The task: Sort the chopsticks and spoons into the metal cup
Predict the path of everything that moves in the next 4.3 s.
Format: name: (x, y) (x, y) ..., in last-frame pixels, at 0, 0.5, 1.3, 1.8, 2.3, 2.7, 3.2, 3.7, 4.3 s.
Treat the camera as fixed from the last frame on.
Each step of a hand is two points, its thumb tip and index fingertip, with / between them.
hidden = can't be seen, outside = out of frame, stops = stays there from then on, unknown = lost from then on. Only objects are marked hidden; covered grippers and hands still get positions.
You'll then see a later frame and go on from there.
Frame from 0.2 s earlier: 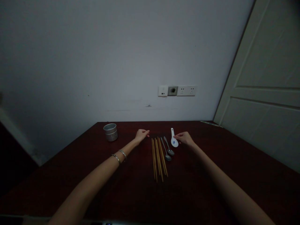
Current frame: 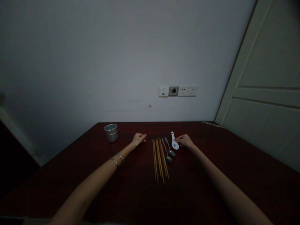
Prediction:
metal cup: (111, 133) (111, 133) (111, 133) (111, 133) (111, 133) (112, 132) (144, 124) (157, 127) (158, 127)
left hand: (146, 134)/(146, 139) (147, 136)/(146, 141) (146, 136)/(146, 141) (127, 136)/(125, 144) (114, 133)/(105, 130) (117, 130)/(110, 127) (147, 123)/(142, 119) (160, 126)/(155, 121) (161, 127)/(156, 122)
right hand: (174, 139)/(175, 141) (174, 142)/(174, 144) (176, 141)/(177, 144) (187, 141)/(187, 139) stops

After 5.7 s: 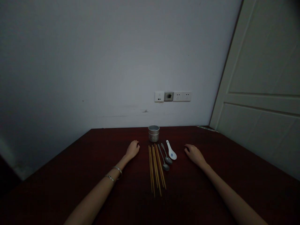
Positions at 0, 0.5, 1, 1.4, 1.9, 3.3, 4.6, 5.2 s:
pair of wooden chopsticks: (151, 169) (151, 169) (152, 169) (152, 169) (151, 170) (156, 136) (158, 135) (159, 135)
left hand: (138, 145)/(139, 143) (153, 154)/(148, 154) (153, 155)/(150, 154) (153, 155)/(150, 154) (152, 155)/(150, 154) (158, 126)/(157, 129) (158, 123)/(159, 124) (158, 124)/(159, 124)
right hand: (186, 149)/(184, 146) (186, 149)/(184, 146) (186, 149)/(184, 146) (186, 149)/(184, 146) (185, 149)/(184, 146) (155, 135)/(153, 135) (158, 133)/(158, 130) (158, 131)/(159, 128)

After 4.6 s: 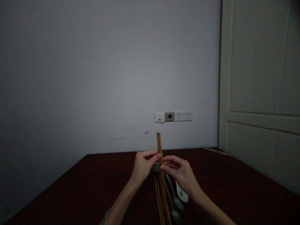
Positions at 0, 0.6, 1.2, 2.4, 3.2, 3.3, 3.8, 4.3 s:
left hand: (161, 154)/(162, 155) (161, 155)/(161, 154) (161, 155)/(161, 154) (162, 156)/(161, 155) (164, 160)/(165, 161) (165, 160)/(166, 162) stops
right hand: (161, 168)/(161, 162) (162, 166)/(162, 160) (162, 167)/(161, 160) (161, 168)/(161, 161) (165, 141)/(163, 132) (165, 141)/(163, 132) (165, 144)/(163, 138) (165, 144)/(162, 138)

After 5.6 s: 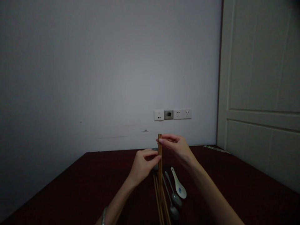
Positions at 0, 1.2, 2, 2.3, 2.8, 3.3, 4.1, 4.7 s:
pair of wooden chopsticks: (160, 171) (141, 120) (139, 126) (140, 130) (141, 132) (141, 132) (150, 145) (150, 145)
pair of wooden chopsticks: (158, 199) (158, 199) (158, 199) (158, 199) (158, 199) (158, 199) (158, 199) (162, 216)
left hand: (160, 156)/(163, 157) (142, 144)/(142, 142) (143, 146)/(143, 145) (143, 145)/(144, 146) (144, 145)/(145, 147) (144, 146)/(145, 147) (153, 186)/(151, 192) (158, 192)/(155, 191)
right hand: (161, 141)/(160, 137) (155, 117)/(156, 117) (151, 131)/(152, 131) (152, 134)/(153, 133) (152, 134)/(153, 133) (155, 133)/(155, 132) (188, 168)/(186, 166) (192, 175)/(190, 173)

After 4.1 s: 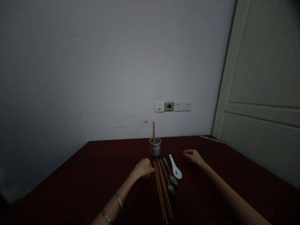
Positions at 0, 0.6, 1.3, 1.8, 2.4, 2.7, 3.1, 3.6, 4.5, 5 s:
pair of wooden chopsticks: (160, 190) (160, 190) (160, 190) (157, 186) (157, 155) (158, 155) stops
left hand: (153, 170)/(151, 174) (158, 174)/(155, 174) (159, 173)/(156, 170) (157, 167)/(154, 166) (158, 141)/(156, 142) (159, 141)/(156, 142) (160, 138)/(161, 142) (160, 139)/(159, 139) (160, 140)/(159, 141) (161, 141)/(160, 144)
right hand: (184, 155)/(183, 153) (187, 160)/(185, 159) (187, 161)/(185, 160) (187, 159)/(185, 157) (161, 153)/(157, 147) (157, 151)/(154, 149) (160, 149)/(156, 148) (159, 150)/(154, 148) (160, 150)/(157, 152) (160, 149)/(157, 150)

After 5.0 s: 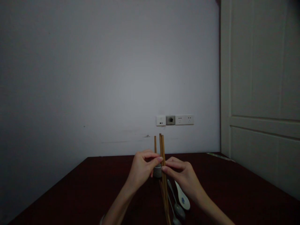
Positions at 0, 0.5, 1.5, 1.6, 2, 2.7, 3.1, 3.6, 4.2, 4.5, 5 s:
pair of wooden chopsticks: (164, 174) (164, 175) (164, 176) (165, 176) (163, 179) (162, 181) (161, 185) (162, 187) (160, 183) (159, 183) (158, 180)
right hand: (163, 167)/(159, 169) (163, 167)/(159, 169) (163, 167)/(159, 170) (163, 168)/(160, 172) (161, 172)/(161, 179) (169, 154)/(165, 149) (162, 144)/(159, 142) (162, 146)/(160, 146) (168, 153)/(163, 150) (162, 173)/(158, 171) (156, 171)/(156, 173)

